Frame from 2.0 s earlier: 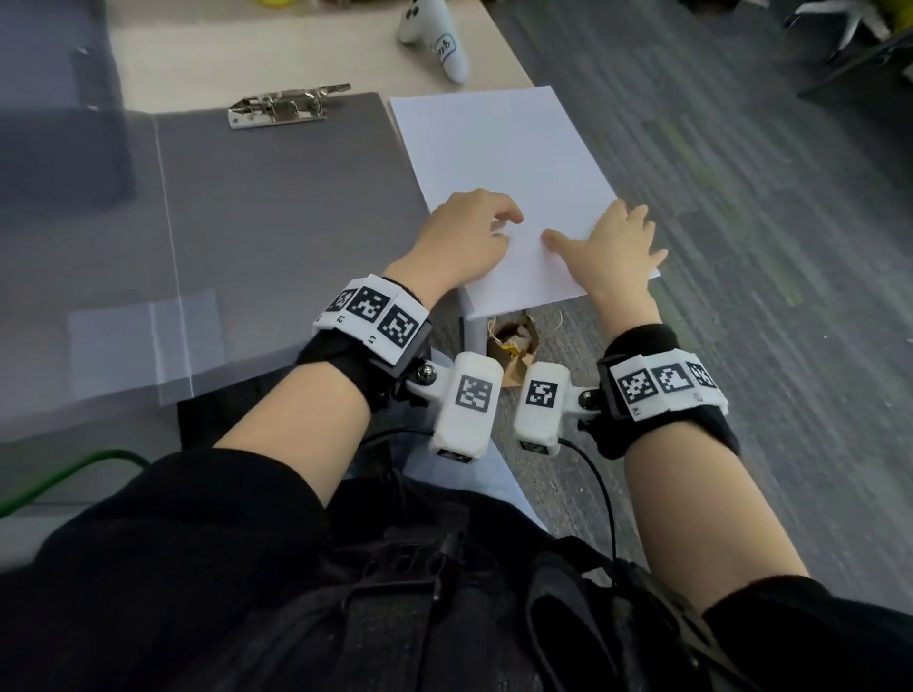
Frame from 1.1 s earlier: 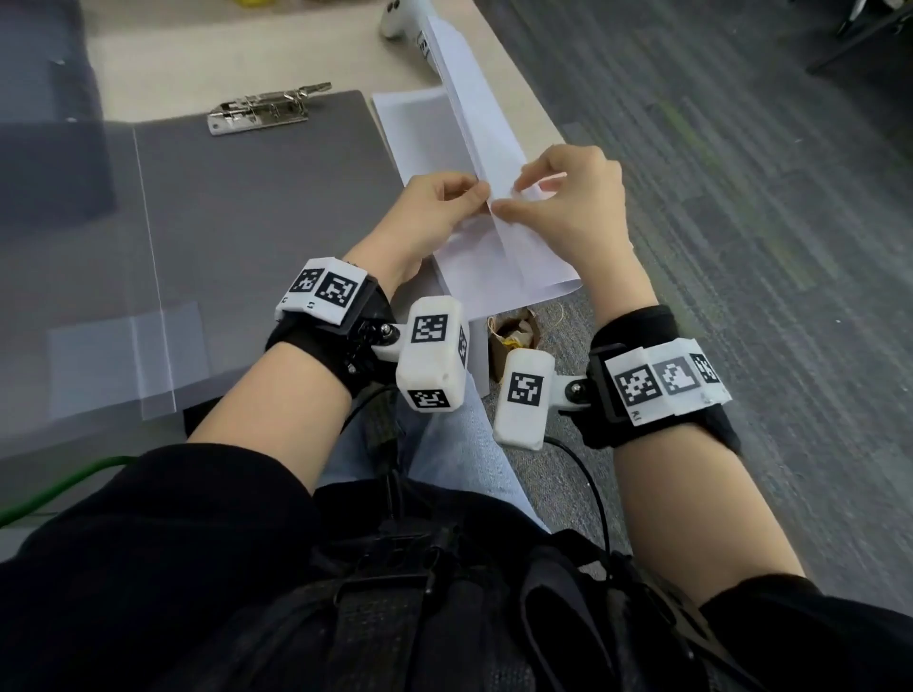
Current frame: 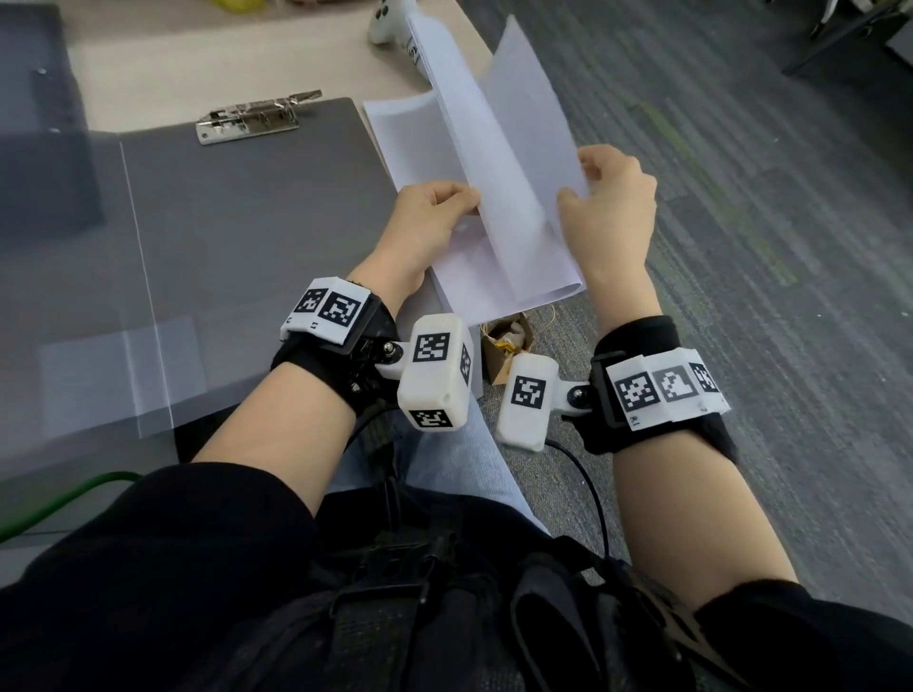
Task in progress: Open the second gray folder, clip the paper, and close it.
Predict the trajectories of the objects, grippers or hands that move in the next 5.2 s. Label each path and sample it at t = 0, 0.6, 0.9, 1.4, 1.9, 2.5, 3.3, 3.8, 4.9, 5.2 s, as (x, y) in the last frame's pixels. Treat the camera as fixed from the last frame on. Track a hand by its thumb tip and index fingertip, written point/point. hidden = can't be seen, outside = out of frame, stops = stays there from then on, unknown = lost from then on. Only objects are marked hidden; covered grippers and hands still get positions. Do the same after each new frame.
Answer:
white paper sheets: (492, 178) (477, 176) (471, 177) (367, 84) (203, 34) (150, 52) (252, 230) (274, 256) (278, 238) (276, 239)
left hand: (475, 194)/(487, 203) (456, 178)/(473, 190) (376, 193)/(389, 192) (338, 237)/(359, 232) (82, 91)/(78, 99) outside/(27, 82) (129, 243)/(135, 171) (150, 273)/(158, 256) (158, 226)/(154, 241) (167, 224)/(156, 232)
right hand: (566, 191)/(563, 168) (532, 216)/(546, 175) (581, 205)/(570, 173) (565, 134)/(541, 16) (449, 71)/outside (298, 138)/(305, 145) (363, 189)/(375, 164) (390, 214)/(385, 184) (372, 198)/(388, 182) (372, 196)/(387, 186)

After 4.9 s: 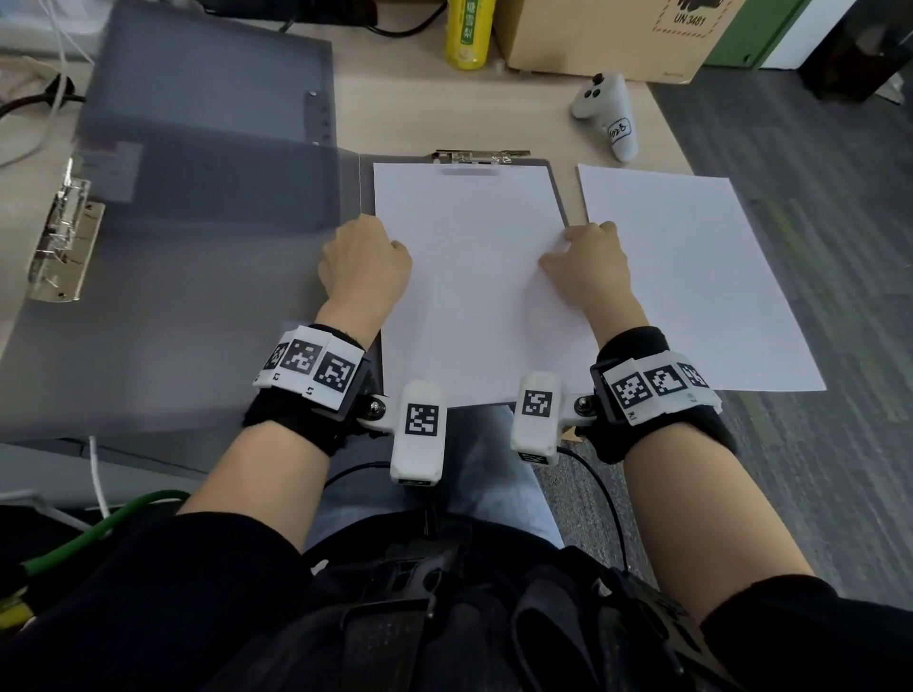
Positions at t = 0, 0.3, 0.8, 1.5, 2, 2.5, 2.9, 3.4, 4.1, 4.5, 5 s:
white paper sheets: (692, 271) (692, 271) (692, 271) (692, 271) (692, 271) (692, 271) (692, 271) (692, 271) (692, 271) (693, 268) (745, 168)
left hand: (385, 241)/(373, 251) (391, 241)/(375, 244) (403, 221)/(432, 197) (428, 179)/(429, 171) (432, 179)/(431, 172) (431, 177)/(432, 171) (433, 183)/(433, 169) (514, 252)/(484, 261) (608, 300)/(601, 273) (607, 299)/(607, 269) (629, 235)/(623, 209)
right hand: (556, 254)/(568, 242) (557, 252)/(567, 246) (508, 213)/(515, 201) (467, 123)/(463, 169) (409, 129)/(448, 141) (418, 158)/(461, 124) (433, 144)/(456, 135) (559, 187)/(554, 177) (722, 316)/(781, 305) (771, 304)/(803, 300) (882, 240)/outside

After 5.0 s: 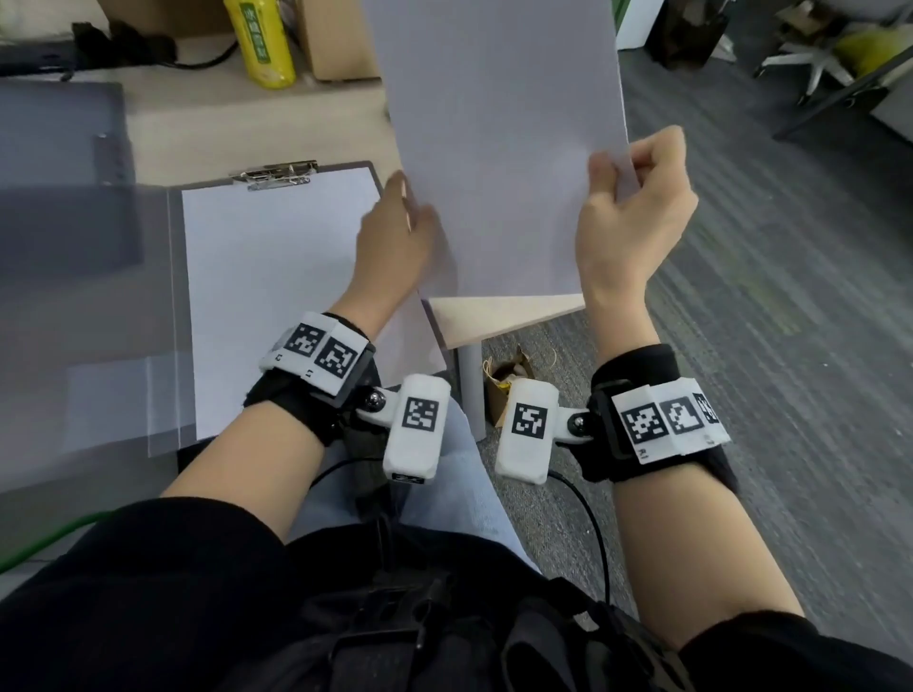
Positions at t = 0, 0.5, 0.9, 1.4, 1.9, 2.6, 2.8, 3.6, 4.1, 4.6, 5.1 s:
gray clip folder: (171, 307) (171, 307) (171, 307) (171, 307) (299, 298) (271, 237) (265, 233) (265, 263) stops
white paper sheets: (506, 128) (341, 100) (186, 117) (57, 157) (89, 241) (136, 293) (132, 293) (137, 308) (151, 296) (149, 298) (146, 302)
left hand: (420, 210)/(417, 188) (167, 144)/(159, 138) outside outside outside outside outside outside outside outside outside
right hand: (606, 165)/(621, 176) (426, 174)/(449, 156) (236, 212)/(231, 173) (95, 253)/(72, 243) (118, 277)/(124, 260) (176, 292)/(196, 285) (171, 287)/(186, 281) (157, 298)/(210, 234) (167, 298)/(222, 260) (166, 300)/(220, 253) (166, 301)/(216, 254)

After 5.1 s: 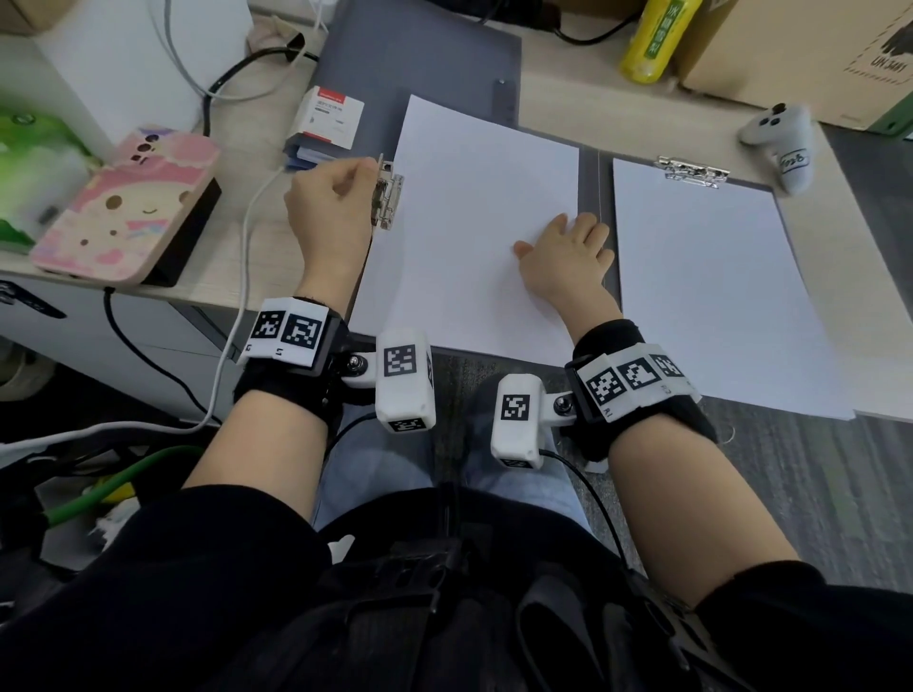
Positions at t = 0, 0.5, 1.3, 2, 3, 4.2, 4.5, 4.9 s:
gray clip folder: (602, 243) (602, 243) (599, 240) (598, 231) (732, 252) (668, 262) (649, 241) (561, 182)
white paper sheets: (478, 231) (477, 230) (476, 230) (547, 183) hidden hidden hidden hidden
left hand: (371, 159)/(381, 168) (386, 178)/(390, 210) (382, 217)/(389, 220) (468, 150)/(490, 112) (705, 313)/(723, 295) (646, 270)/(640, 270) (607, 251)/(606, 237) (500, 183)/(510, 169)
right hand: (522, 241)/(568, 217) (523, 242)/(568, 216) (524, 243)/(566, 218) (516, 183)/(540, 202) outside (808, 330)/(831, 346) (776, 301)/(806, 326) (665, 240)/(688, 241)

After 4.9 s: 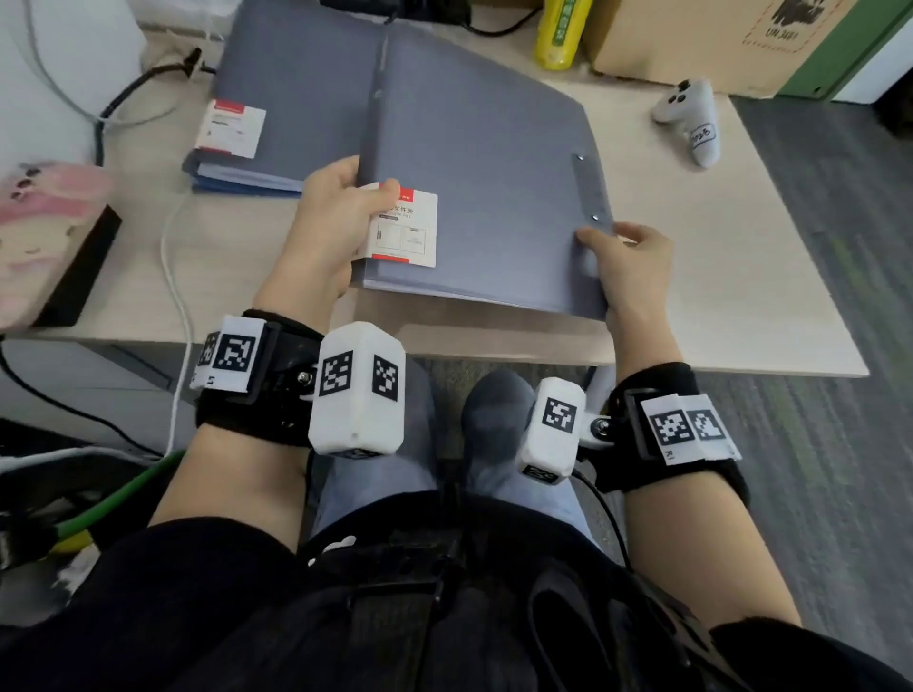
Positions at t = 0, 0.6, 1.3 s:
gray clip folder: (482, 178) (346, 78) (333, 91)
left hand: (402, 188)/(408, 173) (230, 82)/(253, 87) (240, 88)/(234, 86)
right hand: (576, 228)/(604, 226) (435, 117)/(453, 116) (401, 128)/(427, 134)

